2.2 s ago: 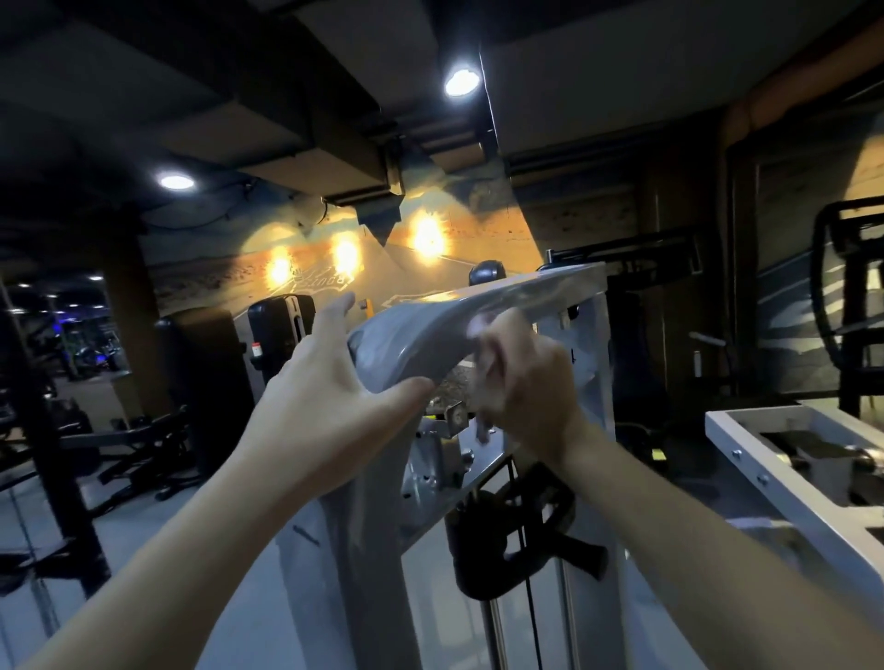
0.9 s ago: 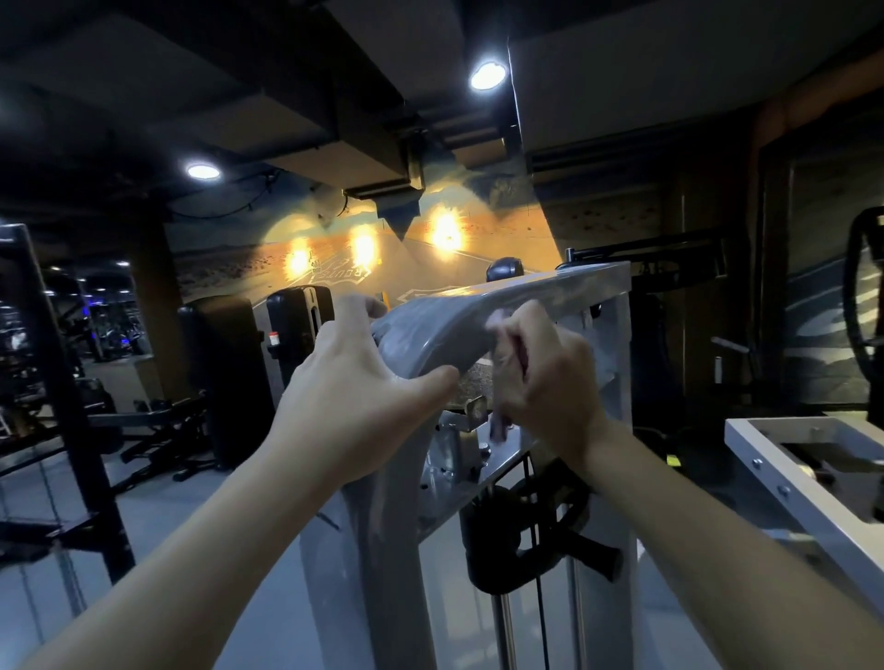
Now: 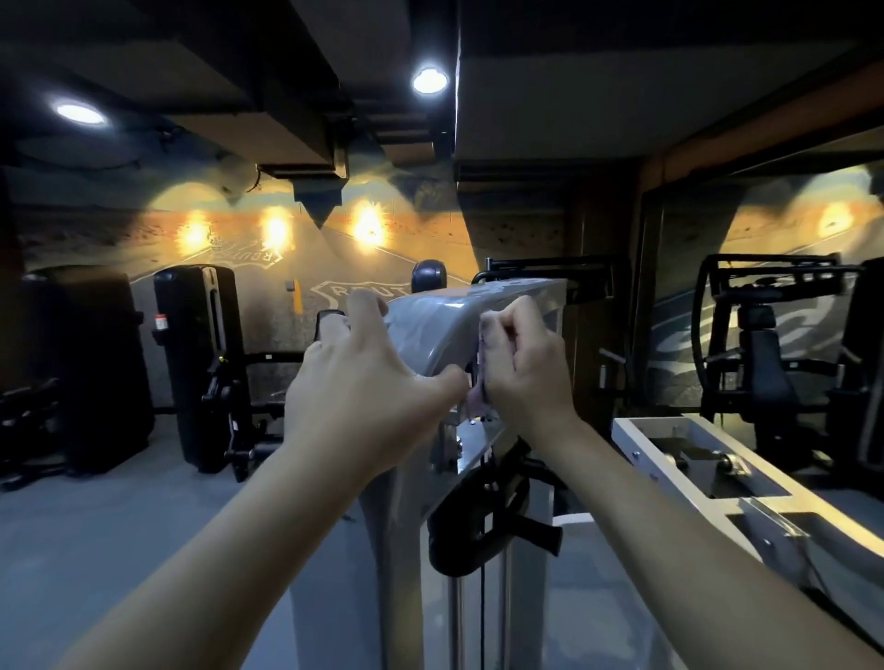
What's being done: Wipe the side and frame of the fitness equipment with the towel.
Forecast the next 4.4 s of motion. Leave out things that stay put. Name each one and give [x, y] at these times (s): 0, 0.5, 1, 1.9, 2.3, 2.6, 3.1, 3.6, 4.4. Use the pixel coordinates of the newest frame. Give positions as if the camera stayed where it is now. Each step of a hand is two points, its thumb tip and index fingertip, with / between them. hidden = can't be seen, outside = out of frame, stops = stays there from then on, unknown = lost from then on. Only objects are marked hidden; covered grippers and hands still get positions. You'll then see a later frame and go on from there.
purple towel: [479, 380] [513, 353] [545, 314] [529, 342] [538, 321] [544, 332] [570, 308] [583, 287] [551, 291]
left hand: [458, 366]/[387, 313] [466, 374]/[402, 299] [503, 276]/[455, 264] [497, 276]/[450, 272] [496, 278]/[448, 272] [496, 277]/[444, 269] stops
right hand: [486, 316]/[495, 340] [530, 290]/[531, 301] [566, 291]/[563, 299] [548, 297]/[545, 311] [553, 290]/[551, 301] [567, 295]/[563, 304] [574, 307]/[579, 284] [587, 290]/[599, 295] [560, 286]/[550, 302]

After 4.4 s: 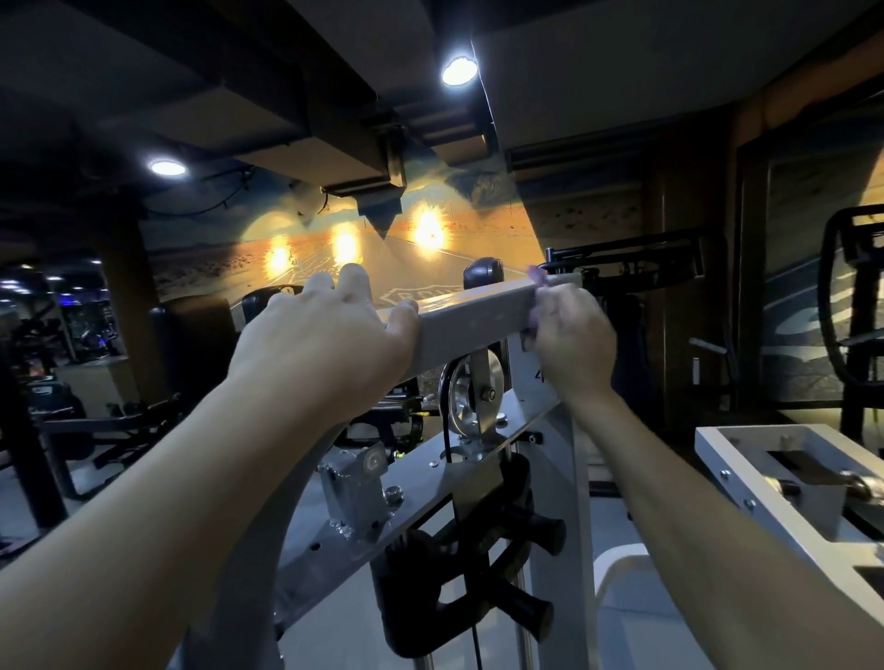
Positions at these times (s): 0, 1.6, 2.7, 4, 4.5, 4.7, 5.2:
purple towel: [535, 297] [546, 306] [445, 316] outside outside outside [326, 610]
left hand: [410, 296]/[357, 293] [411, 291]/[365, 307] [265, 331]/[257, 343] outside outside outside [312, 584]/[317, 581]
right hand: [544, 290]/[537, 310] [570, 280]/[563, 304] [471, 288]/[470, 320] outside outside outside [341, 616]/[332, 615]

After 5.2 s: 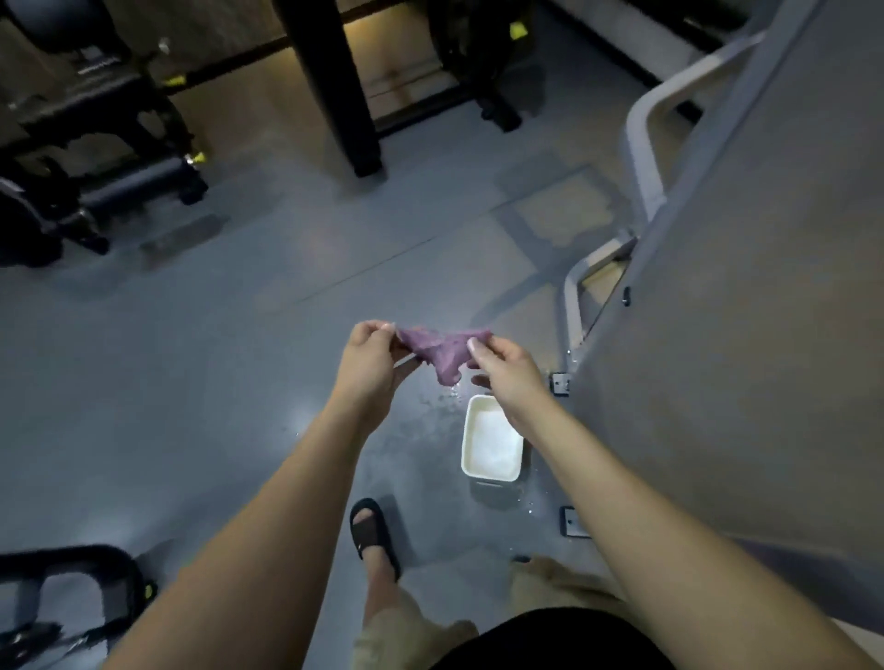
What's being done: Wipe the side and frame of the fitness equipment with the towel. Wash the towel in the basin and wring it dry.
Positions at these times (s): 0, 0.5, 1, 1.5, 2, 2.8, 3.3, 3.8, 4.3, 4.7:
purple towel: [445, 349] [459, 328] [503, 381] [499, 422] [489, 434] [489, 433] [493, 433] [492, 432] [494, 421] [492, 424]
left hand: [392, 338]/[396, 330] [446, 273]/[447, 296] [495, 358]/[487, 369] [492, 404]/[493, 413] [494, 421]/[498, 415] [489, 423]/[489, 432] [496, 417]/[492, 426] stops
right hand: [471, 341]/[461, 349] [493, 320]/[480, 330] [531, 375]/[522, 382] [511, 420]/[511, 422] [499, 431]/[501, 419] [501, 429]/[495, 434] [502, 428]/[496, 434] [506, 417]/[494, 431] [509, 407]/[500, 414] [501, 417]/[496, 424]

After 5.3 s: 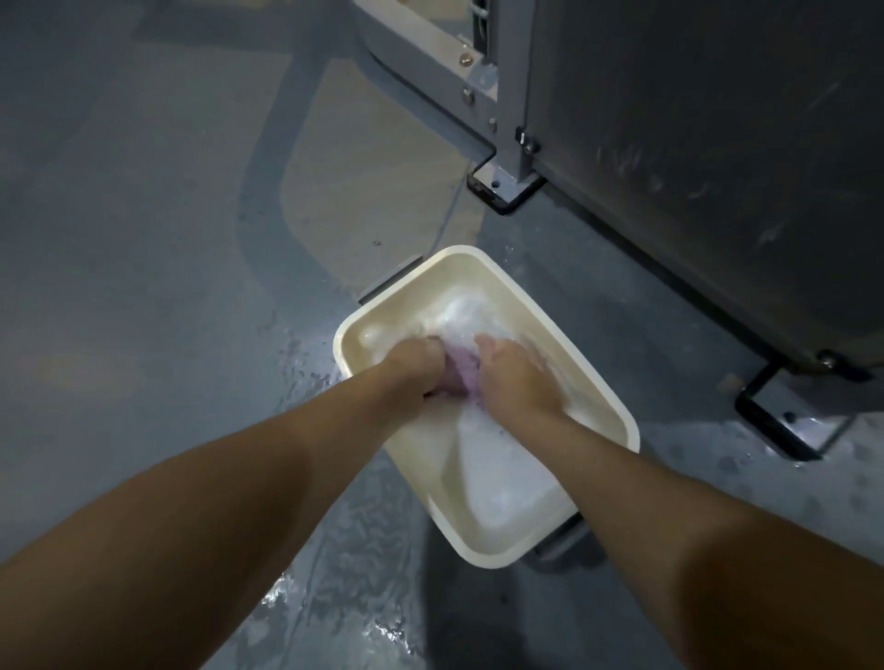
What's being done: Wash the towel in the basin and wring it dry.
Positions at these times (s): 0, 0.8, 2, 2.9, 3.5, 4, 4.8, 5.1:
purple towel: [459, 370] [450, 367] [447, 356] [454, 346] [445, 358] [470, 370] [416, 378] [420, 369]
left hand: [460, 344]/[468, 352] [465, 341]/[458, 365] [445, 322]/[460, 356] [460, 340]/[465, 347] [444, 332]/[455, 355] [461, 345]/[483, 358] [450, 305]/[467, 361] [433, 336]/[441, 356]
right hand: [480, 336]/[483, 349] [457, 309]/[449, 380] [461, 320]/[454, 366] [462, 269]/[466, 346] [456, 293]/[439, 336] [477, 357]/[498, 360] [431, 295]/[425, 371] [449, 311]/[436, 356]

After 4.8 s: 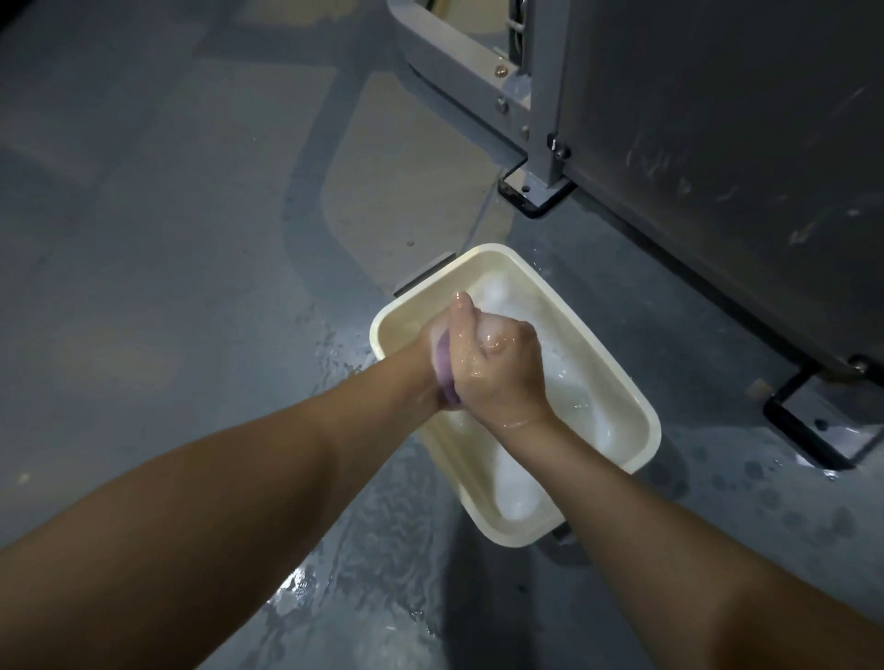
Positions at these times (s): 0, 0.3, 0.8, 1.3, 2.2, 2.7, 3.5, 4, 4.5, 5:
purple towel: [445, 365] [448, 359] [469, 364] [451, 377] [484, 387] [467, 352] [483, 357] [480, 379] [460, 365] [472, 373]
left hand: [478, 300]/[493, 349] [461, 329]/[469, 346] [471, 312]/[480, 342] [500, 303]/[489, 314] [480, 347]/[477, 371] [497, 328]/[495, 352] [477, 343]/[475, 349] [473, 353]/[486, 371] [487, 343]/[480, 359] [473, 334]/[471, 343]
right hand: [462, 286]/[453, 359] [477, 304]/[463, 348] [505, 320]/[501, 347] [441, 318]/[448, 364] [504, 381]/[513, 376] [489, 266]/[483, 350] [502, 304]/[489, 337] [491, 379]/[505, 376] [466, 300]/[458, 364] [493, 290]/[479, 329]

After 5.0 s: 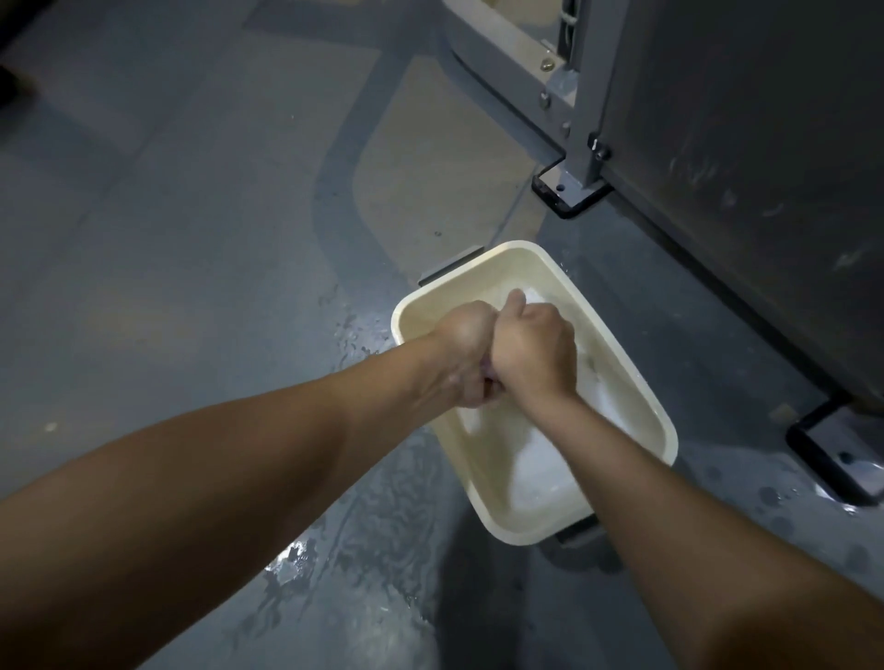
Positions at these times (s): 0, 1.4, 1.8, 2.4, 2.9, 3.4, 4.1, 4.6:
purple towel: [490, 369] [494, 343] [506, 319] [504, 344] [507, 334] [519, 344] [496, 318] [520, 344]
left hand: [495, 331]/[492, 339] [503, 326]/[507, 324] [506, 347]/[510, 326] [512, 380]/[511, 367] [532, 344]/[525, 356] [500, 346]/[481, 369] [498, 369]/[479, 346] [509, 353]/[487, 366]
right hand: [519, 287]/[501, 325] [496, 341]/[502, 350] [542, 353]/[548, 375] [525, 340]/[523, 336] [545, 334]/[534, 310] [517, 338]/[531, 351] [528, 352]/[488, 281] [516, 333]/[533, 345]

